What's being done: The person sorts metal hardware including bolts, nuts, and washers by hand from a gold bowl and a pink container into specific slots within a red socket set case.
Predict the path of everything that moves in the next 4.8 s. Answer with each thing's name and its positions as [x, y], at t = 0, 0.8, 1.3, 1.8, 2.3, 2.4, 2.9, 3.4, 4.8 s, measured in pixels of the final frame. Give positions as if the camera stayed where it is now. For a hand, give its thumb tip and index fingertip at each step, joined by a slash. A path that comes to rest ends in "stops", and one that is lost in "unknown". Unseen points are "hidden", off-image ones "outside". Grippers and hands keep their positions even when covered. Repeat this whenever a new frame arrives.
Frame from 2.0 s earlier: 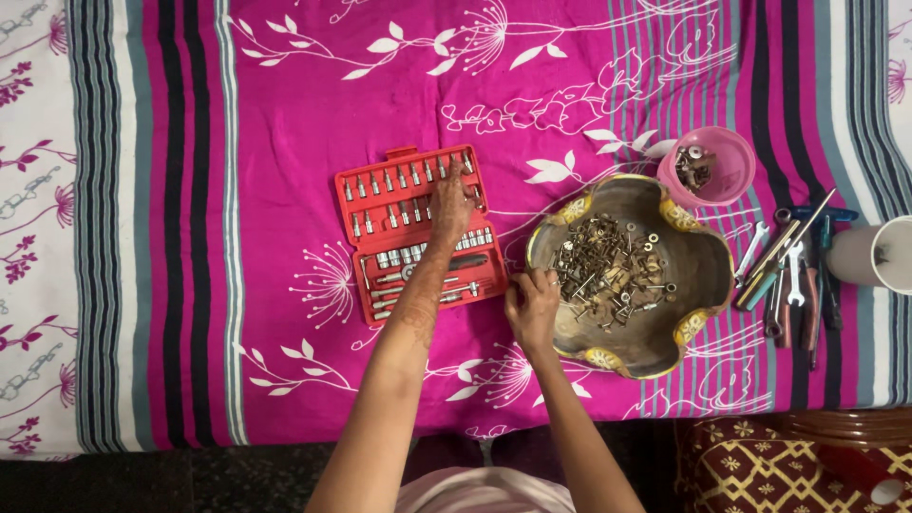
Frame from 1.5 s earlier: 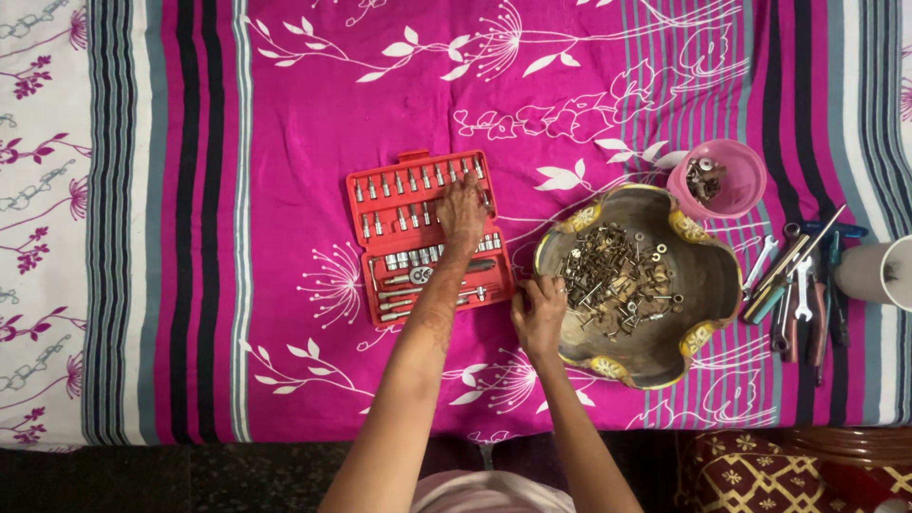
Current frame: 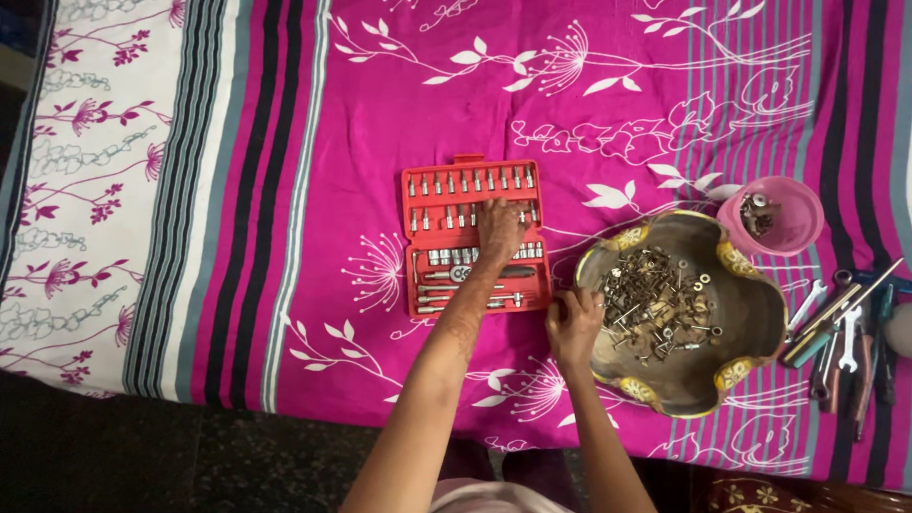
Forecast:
left hand: [532, 227]/[527, 208] [417, 217]/[421, 193] [388, 254]/[398, 240] [414, 264]/[415, 251] [417, 252]/[410, 227] [416, 249]/[412, 228] [418, 254]/[413, 225] [421, 245]/[419, 228] [415, 233]/[407, 186]

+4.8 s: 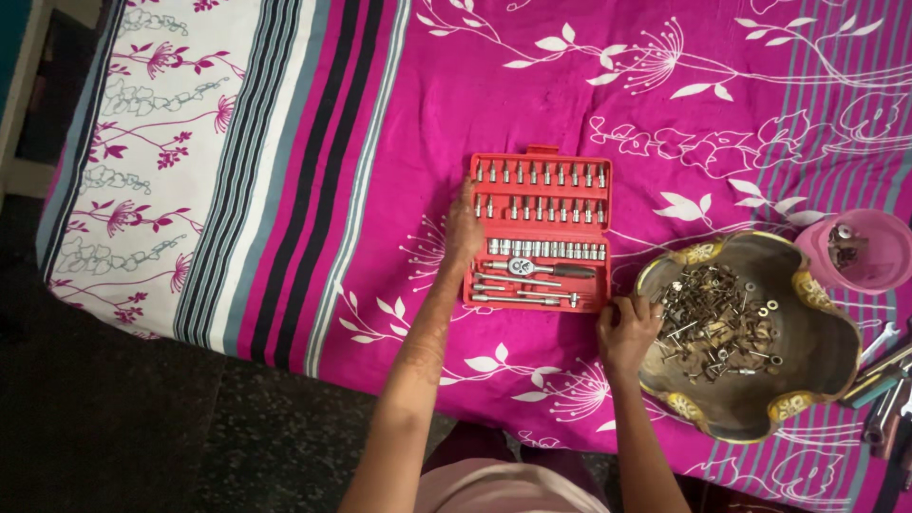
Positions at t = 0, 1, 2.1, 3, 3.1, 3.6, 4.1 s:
chrome bit socket: [526, 209] [526, 209] hidden [530, 208] [529, 209] [491, 186] [503, 200]
left hand: [468, 222]/[467, 174] [493, 224]/[491, 194] [534, 222]/[535, 213] [533, 211]/[532, 205] [529, 215]/[532, 205] [491, 186]/[490, 186] [504, 201]/[503, 199]

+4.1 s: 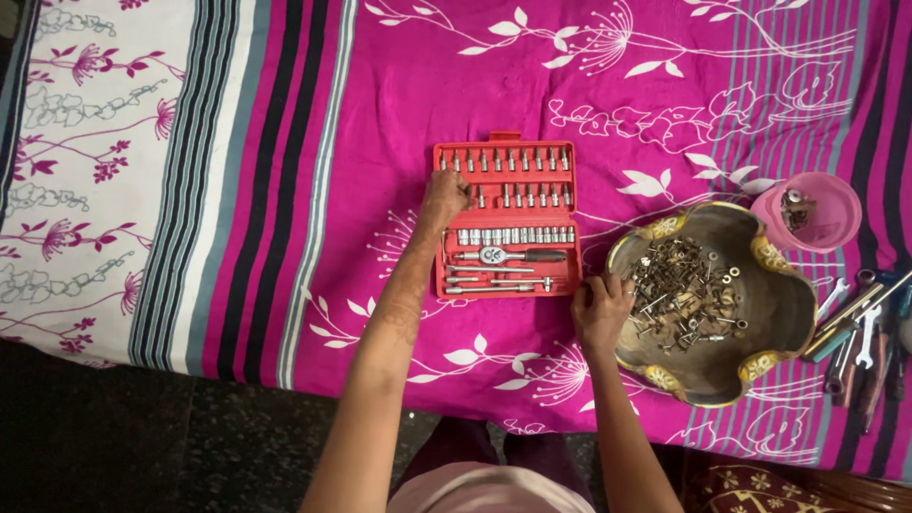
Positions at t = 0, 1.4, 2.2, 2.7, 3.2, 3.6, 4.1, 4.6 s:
chrome bit socket: [506, 197] [506, 197] [504, 199] [481, 194] stops
left hand: [469, 193]/[469, 191] [501, 200]/[499, 198] [504, 206]/[500, 200] [482, 192]/[483, 190] [490, 198]/[484, 193] [476, 200]/[468, 197] [476, 210]/[461, 212] [503, 264]/[501, 259]

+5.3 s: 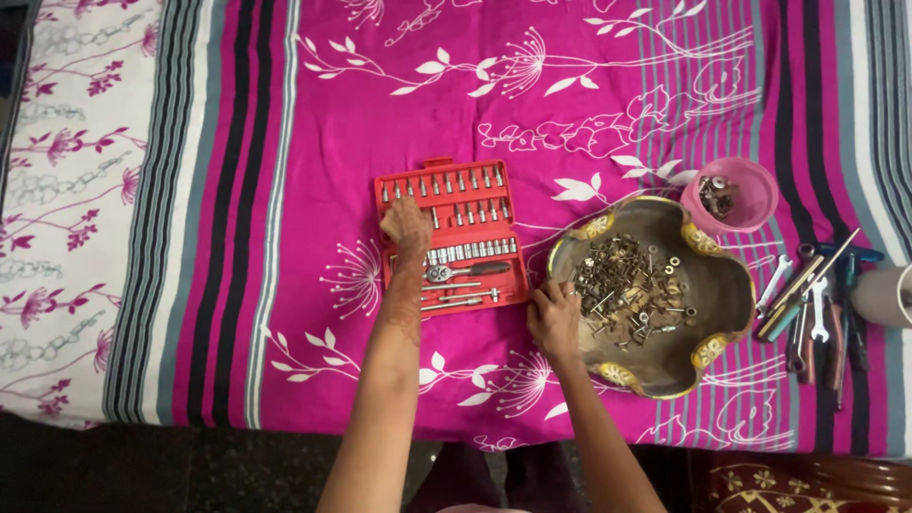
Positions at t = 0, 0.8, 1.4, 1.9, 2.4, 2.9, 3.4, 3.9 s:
chrome bit socket: [422, 222] [420, 223] [445, 217] [447, 220] stops
left hand: [417, 212]/[412, 210] [425, 225]/[425, 220] [439, 220]/[444, 217] [440, 224]/[438, 222] [434, 228]/[433, 219] [494, 297]/[491, 277] [580, 318]/[586, 308] [579, 320]/[589, 313]
right hand: [533, 302]/[534, 297] [532, 300]/[532, 295] [530, 300]/[530, 296] [530, 301]/[530, 295] [530, 303]/[530, 299] [595, 304]/[590, 290] [640, 314]/[635, 294] [656, 285]/[655, 279]

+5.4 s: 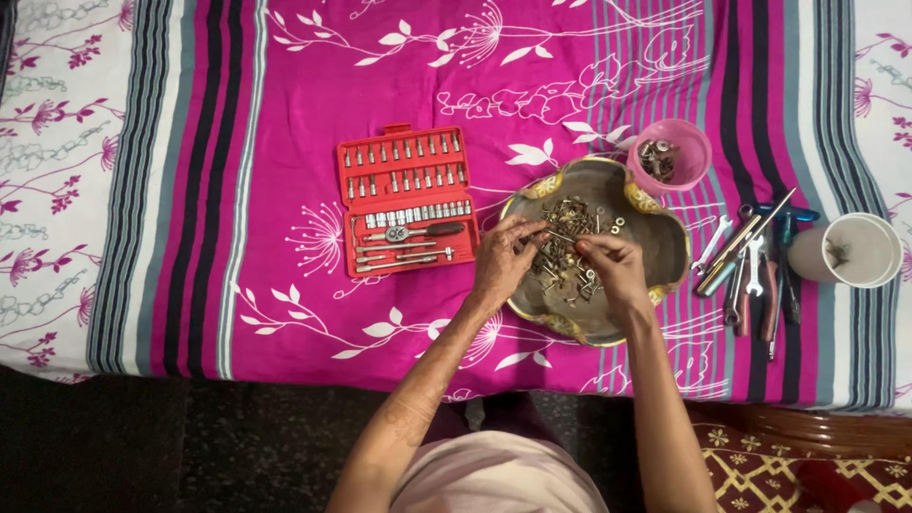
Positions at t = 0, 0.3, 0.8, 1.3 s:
left hand: [542, 243]/[542, 228] [533, 245]/[531, 228] [517, 275]/[523, 263] [515, 273]/[520, 264]
right hand: [585, 244]/[580, 238] [619, 230]/[616, 222] [623, 252]/[621, 238] [568, 228]/[565, 215]

